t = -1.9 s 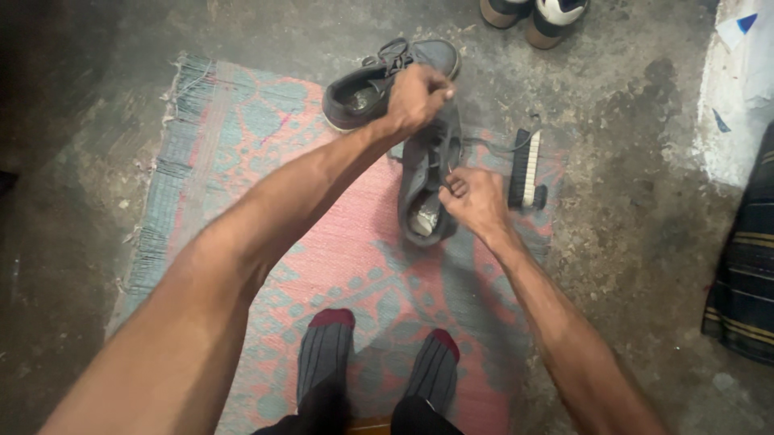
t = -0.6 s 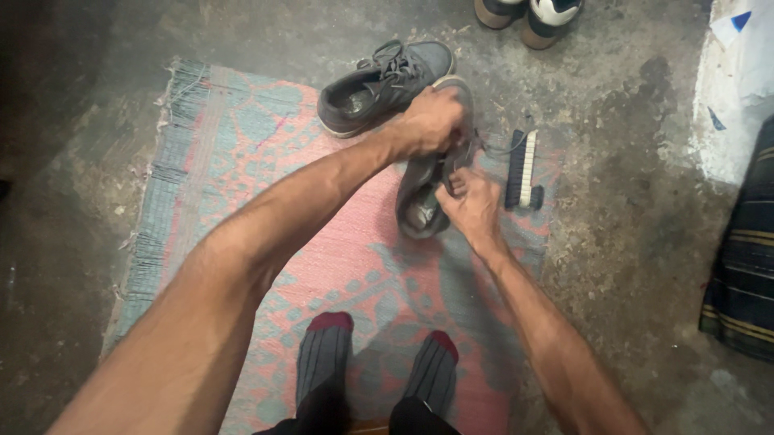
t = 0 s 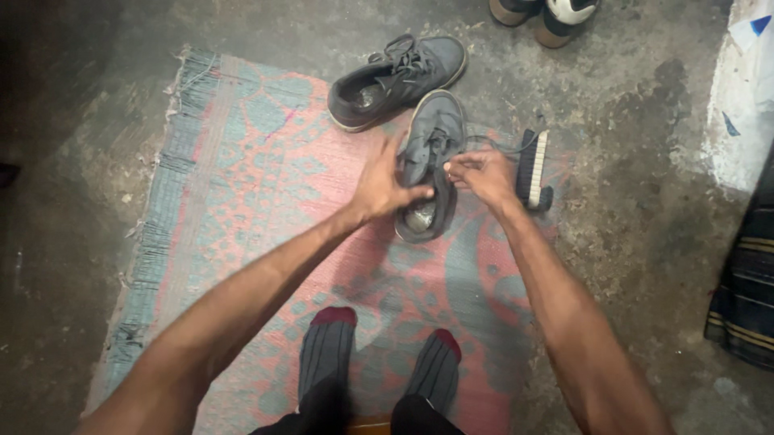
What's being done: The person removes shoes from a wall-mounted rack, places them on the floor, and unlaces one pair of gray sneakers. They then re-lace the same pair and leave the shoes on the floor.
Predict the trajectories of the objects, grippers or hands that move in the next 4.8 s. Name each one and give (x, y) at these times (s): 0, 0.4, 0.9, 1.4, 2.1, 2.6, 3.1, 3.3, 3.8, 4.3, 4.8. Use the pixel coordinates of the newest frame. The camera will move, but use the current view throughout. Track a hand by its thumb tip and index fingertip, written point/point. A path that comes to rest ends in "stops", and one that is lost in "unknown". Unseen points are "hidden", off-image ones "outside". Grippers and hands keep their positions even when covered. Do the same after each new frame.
gray shoelace: (450, 145) (450, 145) (433, 145) (433, 152) (419, 148) (450, 155) (451, 155) (444, 159) (442, 160) (451, 152) (456, 143)
left hand: (430, 193)/(403, 127) (407, 177)/(398, 148) (413, 175)/(404, 170) (411, 172)/(405, 168) (396, 171)/(388, 167) (398, 173)/(392, 159) (399, 177)/(396, 154) (413, 196)/(420, 182) (437, 192)/(420, 181) (432, 187)/(420, 182) (432, 186)/(420, 181)
right hand: (450, 166)/(452, 163) (451, 164)/(451, 166) (425, 172)/(427, 160) (440, 163)/(440, 157) (417, 164)/(420, 159) (482, 145)/(486, 142) (462, 154)/(466, 149) (453, 167)/(457, 170) (444, 165)/(445, 165) (458, 172)/(458, 171) (492, 129)/(488, 125)

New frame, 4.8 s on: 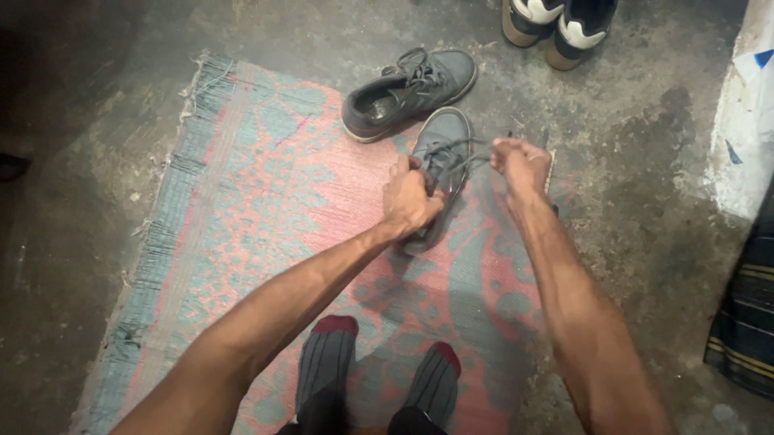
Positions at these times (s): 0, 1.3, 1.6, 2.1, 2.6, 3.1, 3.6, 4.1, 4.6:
gray shoelace: (467, 153) (430, 153) (431, 153) (431, 156) (428, 156) (438, 156) (434, 156) (430, 152) (439, 164)
left hand: (442, 195)/(429, 190) (414, 164)/(412, 142) (415, 164)/(417, 151) (419, 157)/(415, 153) (422, 159)/(419, 157) (416, 154)/(413, 151) stops
right hand: (504, 141)/(500, 137) (434, 175)/(441, 163) (436, 166)/(439, 155) (441, 169)/(442, 164) (429, 161)/(432, 152) (445, 179)/(453, 160) (452, 179)/(451, 174) (431, 160)/(434, 153) (454, 189)/(460, 183)

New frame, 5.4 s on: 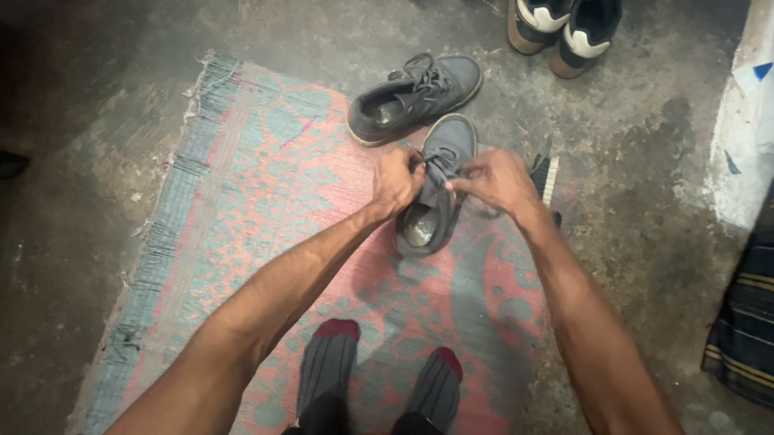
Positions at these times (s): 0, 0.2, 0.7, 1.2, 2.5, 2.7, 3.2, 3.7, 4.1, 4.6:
gray sneaker: (435, 184) (433, 184) (440, 184) (446, 193) (445, 192) (447, 193) (445, 194) (453, 187) stops
gray shoelace: (445, 172) (440, 166) (473, 183) (481, 192) (476, 187) (478, 188) (472, 203) (462, 166) (474, 177) (459, 164)
left hand: (423, 165)/(420, 161) (425, 165)/(421, 160) (425, 164)/(420, 160) (458, 193)/(471, 170) (439, 186)/(447, 168) (441, 184)/(448, 168) (449, 182)/(449, 172) (440, 164)/(447, 160) (459, 168)/(465, 158) (439, 164)/(445, 154)
right hand: (450, 188)/(460, 171) (436, 171)/(440, 163) (490, 210)/(487, 207) (476, 206)/(485, 196) (480, 172)/(483, 167) (493, 205)/(499, 198) (454, 187)/(467, 187) (472, 175)/(492, 174) stops

